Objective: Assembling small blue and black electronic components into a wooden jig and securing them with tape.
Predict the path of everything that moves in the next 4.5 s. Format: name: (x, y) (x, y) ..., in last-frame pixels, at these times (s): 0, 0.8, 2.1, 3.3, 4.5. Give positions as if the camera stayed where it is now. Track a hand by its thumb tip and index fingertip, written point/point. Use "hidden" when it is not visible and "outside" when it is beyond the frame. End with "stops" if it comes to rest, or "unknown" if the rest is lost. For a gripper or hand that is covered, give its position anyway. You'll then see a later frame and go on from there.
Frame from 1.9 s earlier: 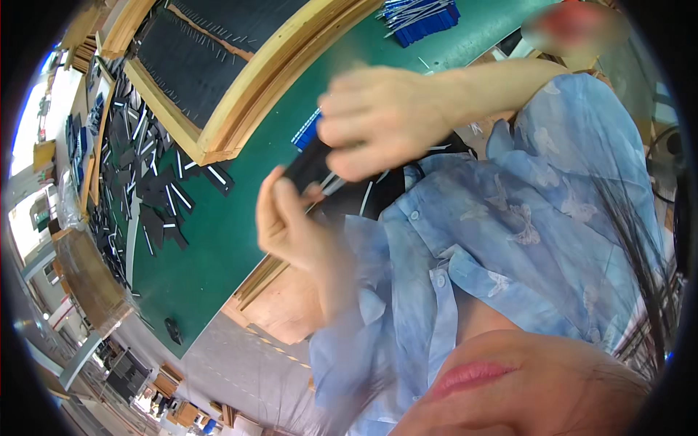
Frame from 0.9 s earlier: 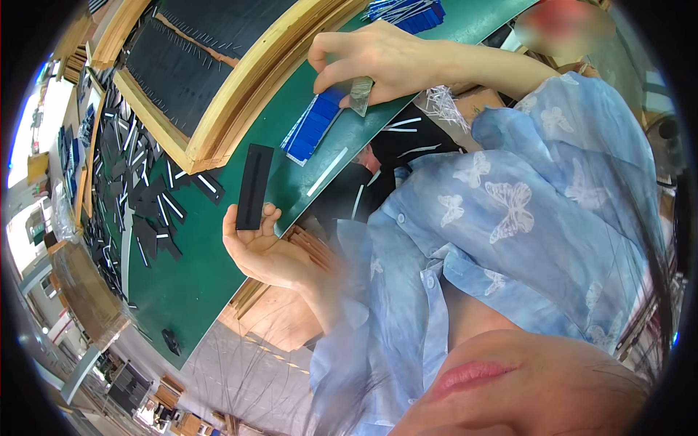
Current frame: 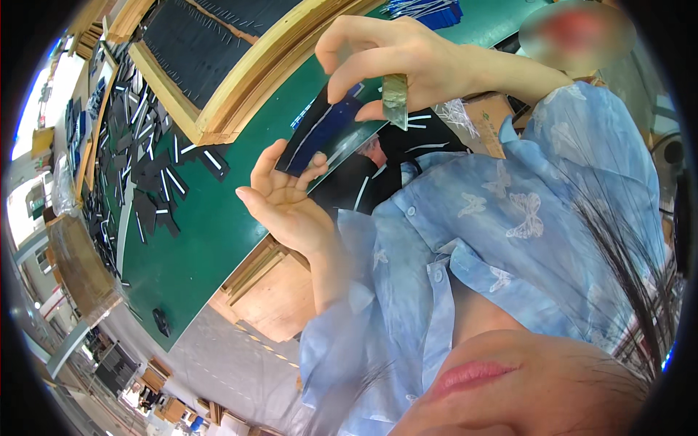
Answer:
small metal blade: (395, 100) (391, 95) (317, 84) hidden hidden
black backing card: (306, 129) (315, 131) (306, 148) outside outside
left hand: (228, 195)/(274, 145) (275, 161)/(286, 143) (282, 156)/(284, 139) (228, 151)/(229, 131) (248, 162)/(256, 144)
right hand: (369, 113)/(339, 97) (364, 118)/(342, 98) (321, 122)/(309, 77) outside outside

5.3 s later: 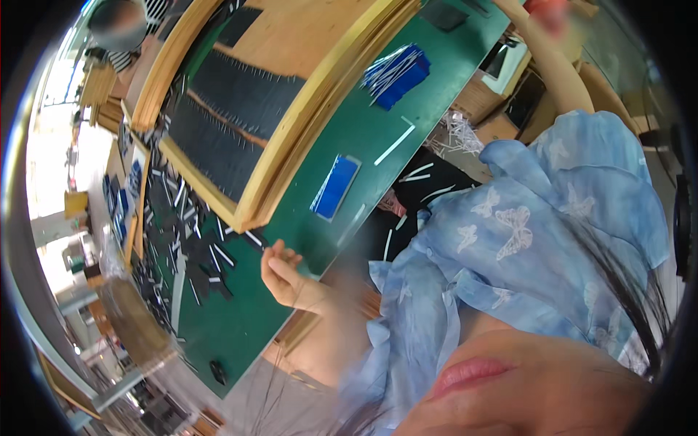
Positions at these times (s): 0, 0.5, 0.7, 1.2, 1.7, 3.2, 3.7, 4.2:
small metal blade: hidden hidden hidden hidden (397, 186) (374, 169) (366, 174) (364, 179)
black backing card: hidden (242, 255) (231, 264) (308, 234) (290, 247) (327, 207) (330, 210) (327, 214)
blue solar cell strip: (335, 186) (335, 186) (335, 186) (335, 186) (335, 186) (334, 208) (329, 215) (325, 219)
left hand: (270, 260)/(268, 248) (248, 263)/(244, 267) (240, 279)/(239, 280) (290, 240)/(285, 223) (271, 276)/(266, 263) (297, 238)/(305, 222) (296, 240)/(300, 223) (295, 242)/(299, 224)
right hand: outside (332, 56)/(328, 49) (324, 88)/(320, 83) (312, 221)/(287, 212) (390, 187)/(372, 188) (363, 190)/(336, 182) (358, 204)/(333, 192) (356, 211)/(328, 198)

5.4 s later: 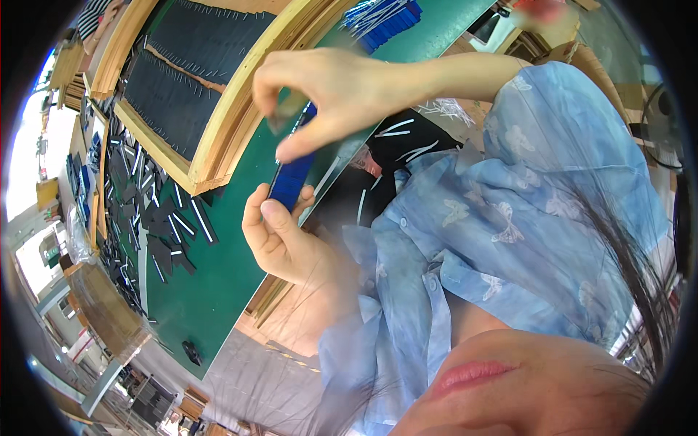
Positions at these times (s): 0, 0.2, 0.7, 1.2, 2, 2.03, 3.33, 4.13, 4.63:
small metal blade: (287, 112) (313, 90) (303, 65) hidden hidden hidden (340, 102) (353, 114) (347, 120)
black backing card: (290, 180) (293, 166) (254, 115) outside hidden hidden hidden hidden hidden
blue solar cell strip: (292, 180) (296, 166) (258, 120) hidden hidden hidden hidden hidden hidden
black backing card: (204, 219) (204, 219) (204, 219) (204, 219) (202, 238) (199, 248) (252, 203) (285, 162) (289, 166)
blue solar cell strip: hidden hidden hidden (309, 142) (309, 142) (309, 142) (309, 142) (304, 161) (303, 161)
left hand: (264, 203)/(264, 186) (261, 196)/(267, 180) (228, 146)/(256, 109) (227, 202)/(227, 180) (208, 247)/(204, 254) (208, 245)/(204, 251) (232, 241)/(232, 224) (229, 232)/(262, 182) (241, 221)/(268, 184)
right hand: (289, 156)/(276, 107) (297, 128)/(310, 113) (290, 133)/(238, 102) outside (179, 10)/(169, 1) (196, 17)/(188, 7) (342, 115)/(315, 107) (337, 135)/(307, 130) (332, 141)/(300, 136)

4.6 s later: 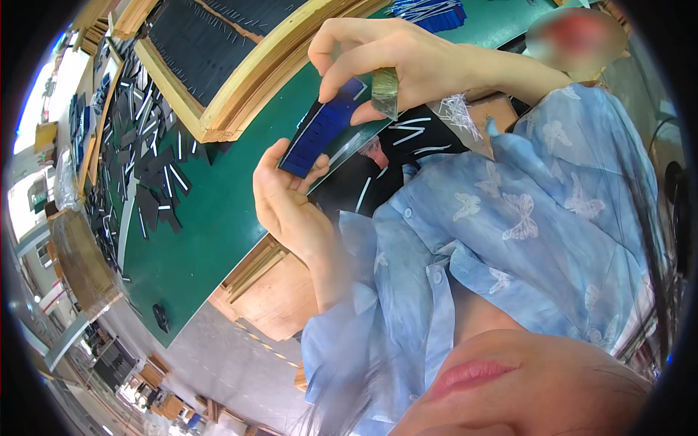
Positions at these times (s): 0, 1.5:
small metal blade: (385, 93) (344, 60)
left hand: (249, 176)/(284, 143) (270, 159)/(267, 146)
right hand: (364, 111)/(336, 96) (327, 96)/(340, 82)

